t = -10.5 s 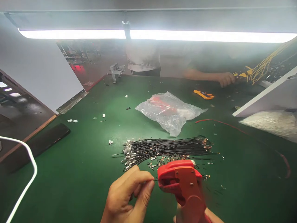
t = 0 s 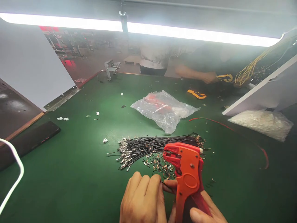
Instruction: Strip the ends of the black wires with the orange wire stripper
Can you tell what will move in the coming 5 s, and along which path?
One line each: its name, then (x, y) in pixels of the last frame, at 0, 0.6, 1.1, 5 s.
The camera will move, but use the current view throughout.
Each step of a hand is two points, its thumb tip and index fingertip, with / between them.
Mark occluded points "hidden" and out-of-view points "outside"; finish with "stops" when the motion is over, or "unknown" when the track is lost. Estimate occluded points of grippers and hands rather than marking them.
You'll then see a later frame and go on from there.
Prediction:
red-orange wire stripper: (188, 173) (190, 171) (180, 179) (177, 182)
black wire: (163, 183) (161, 179) (149, 176) (130, 157)
left hand: (155, 184)/(160, 184) (155, 182)/(152, 193) (148, 162)/(147, 168) (124, 155)/(126, 152)
right hand: (192, 212)/(166, 184) (193, 205)/(167, 178) (189, 222)/(161, 183) outside/(157, 192)

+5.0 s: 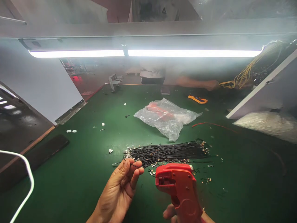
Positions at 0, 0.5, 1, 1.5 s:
black wire: (135, 166) (140, 171) (143, 175) (142, 174)
left hand: (129, 164)/(131, 161) (135, 169)/(136, 166) (134, 171)/(136, 167) (137, 172)/(139, 168)
right hand: outside/(165, 204) (143, 196)/(138, 186) (141, 192)/(136, 184) (144, 194)/(140, 185)

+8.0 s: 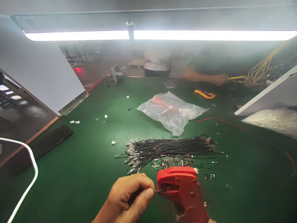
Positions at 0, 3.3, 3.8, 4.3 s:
red-orange wire stripper: (187, 194) hidden hidden (179, 205)
black wire: (154, 191) (153, 184) (145, 173) (139, 166)
left hand: (150, 189)/(151, 202) (143, 180)/(151, 187) (138, 173)/(145, 172) (135, 169)/(141, 166)

